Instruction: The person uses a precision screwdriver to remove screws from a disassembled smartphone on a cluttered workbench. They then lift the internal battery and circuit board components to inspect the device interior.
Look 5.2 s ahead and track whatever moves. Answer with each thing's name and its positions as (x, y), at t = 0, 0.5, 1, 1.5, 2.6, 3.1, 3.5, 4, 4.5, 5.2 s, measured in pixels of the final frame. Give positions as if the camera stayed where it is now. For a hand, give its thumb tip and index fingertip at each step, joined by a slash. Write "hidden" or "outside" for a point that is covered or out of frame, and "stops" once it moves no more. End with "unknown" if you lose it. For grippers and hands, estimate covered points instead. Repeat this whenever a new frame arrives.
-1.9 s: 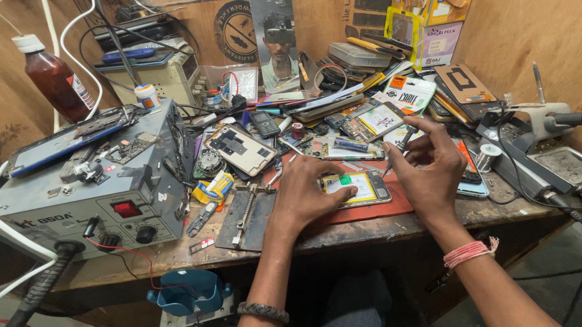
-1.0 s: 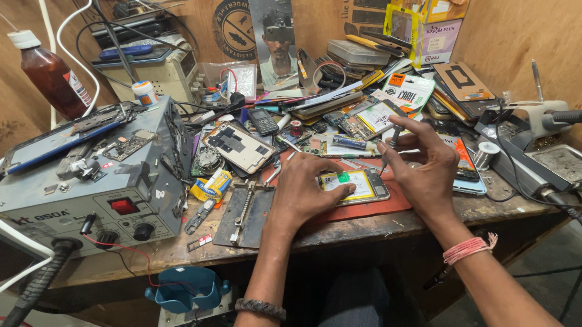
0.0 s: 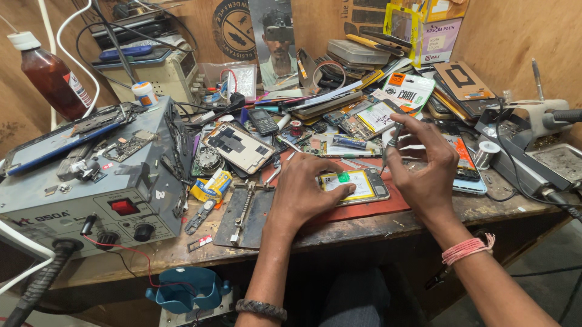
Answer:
right hand: (392, 149)/(394, 116) (394, 145)/(399, 113) (381, 145)/(395, 112) (382, 143)/(394, 112) (385, 142)/(395, 111) (383, 150)/(390, 120) (393, 148)/(395, 115) (397, 148)/(400, 117) (391, 147)/(399, 118) (387, 147)/(396, 116)

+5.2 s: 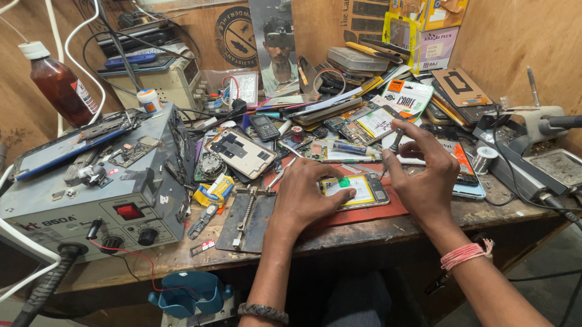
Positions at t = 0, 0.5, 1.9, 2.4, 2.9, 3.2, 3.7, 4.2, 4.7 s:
left hand: (351, 195)/(337, 179) (350, 194)/(337, 178) (350, 192)/(337, 178) (349, 192)/(338, 178) (349, 193)/(338, 179) (350, 192)/(338, 179) (348, 191)/(340, 176) (335, 172)/(336, 167) (261, 159)/(253, 151)
right hand: (386, 153)/(395, 122) (422, 158)/(400, 120) (378, 160)/(391, 126) (386, 152)/(392, 124) (390, 156)/(393, 123) (389, 156)/(398, 120) (381, 155)/(395, 115) stops

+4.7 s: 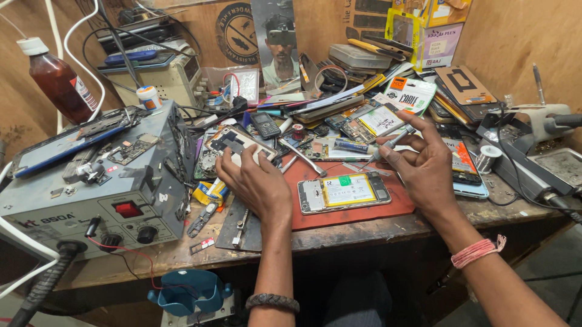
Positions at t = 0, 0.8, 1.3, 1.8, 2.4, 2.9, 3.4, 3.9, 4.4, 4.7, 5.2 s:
gray precision screwdriver: (387, 147) (408, 156) (406, 154) (394, 149) (397, 146) (389, 146) (388, 147) (382, 150) stops
opened smartphone with yellow-edged battery: (344, 192) (344, 190) (339, 186) stops
left hand: (262, 157)/(254, 149) (362, 213)/(345, 176) (359, 203)/(339, 171) (352, 203)/(336, 168) (355, 201)/(337, 167) (348, 201)/(337, 170) stops
right hand: (385, 150)/(399, 113) (393, 150)/(409, 122) (405, 139)/(411, 120) (385, 153)/(402, 119) (399, 144)/(421, 115) (383, 148)/(400, 116) (381, 150)/(398, 115) (370, 156)/(385, 122) (366, 162)/(376, 122) (373, 157)/(382, 122) (367, 163)/(386, 118)

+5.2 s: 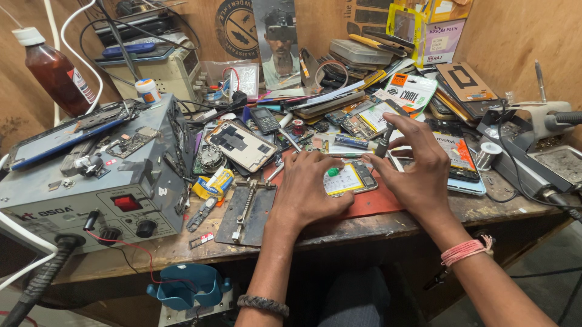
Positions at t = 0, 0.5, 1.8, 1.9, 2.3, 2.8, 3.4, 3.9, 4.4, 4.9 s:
right hand: (367, 159)/(387, 114) (376, 154)/(388, 113) (389, 150)/(390, 118) (375, 150)/(388, 117) (385, 151)/(386, 112) (379, 151)/(389, 116) (374, 151)/(391, 114) (385, 147)/(394, 112) (388, 142)/(404, 122) (398, 139)/(397, 113)

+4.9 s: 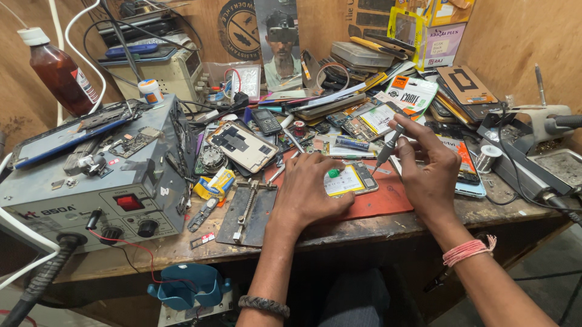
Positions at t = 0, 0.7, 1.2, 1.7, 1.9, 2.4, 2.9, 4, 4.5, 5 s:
left hand: (348, 197)/(338, 168) (349, 198)/(338, 168) (349, 197)/(338, 168) (350, 197)/(338, 168) (349, 197)/(339, 168) (349, 197)/(340, 168) (351, 187)/(344, 169) (261, 154)/(256, 149) (281, 152)/(272, 137) (347, 180)/(335, 166)
right hand: (399, 141)/(398, 115) (394, 137)/(406, 118) (390, 140)/(407, 122) (388, 144)/(404, 121) (401, 145)/(404, 118) (379, 157)/(394, 115) (382, 150)/(404, 108) (379, 152)/(397, 110) (389, 141)/(415, 100) (381, 155)/(396, 122)

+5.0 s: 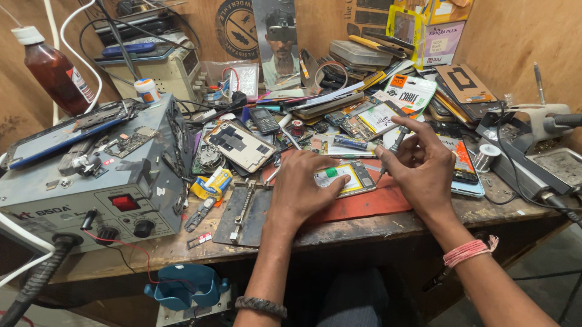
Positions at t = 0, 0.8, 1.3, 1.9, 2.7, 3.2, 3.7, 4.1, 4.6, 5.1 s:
right hand: (379, 154)/(395, 121) (367, 157)/(389, 131) (387, 155)/(383, 123) (388, 158)/(386, 118) (389, 158)/(389, 121) (378, 152)/(391, 124) (383, 154)/(391, 122) (386, 156)/(392, 121) (382, 154)/(393, 123) (375, 157)/(390, 127)

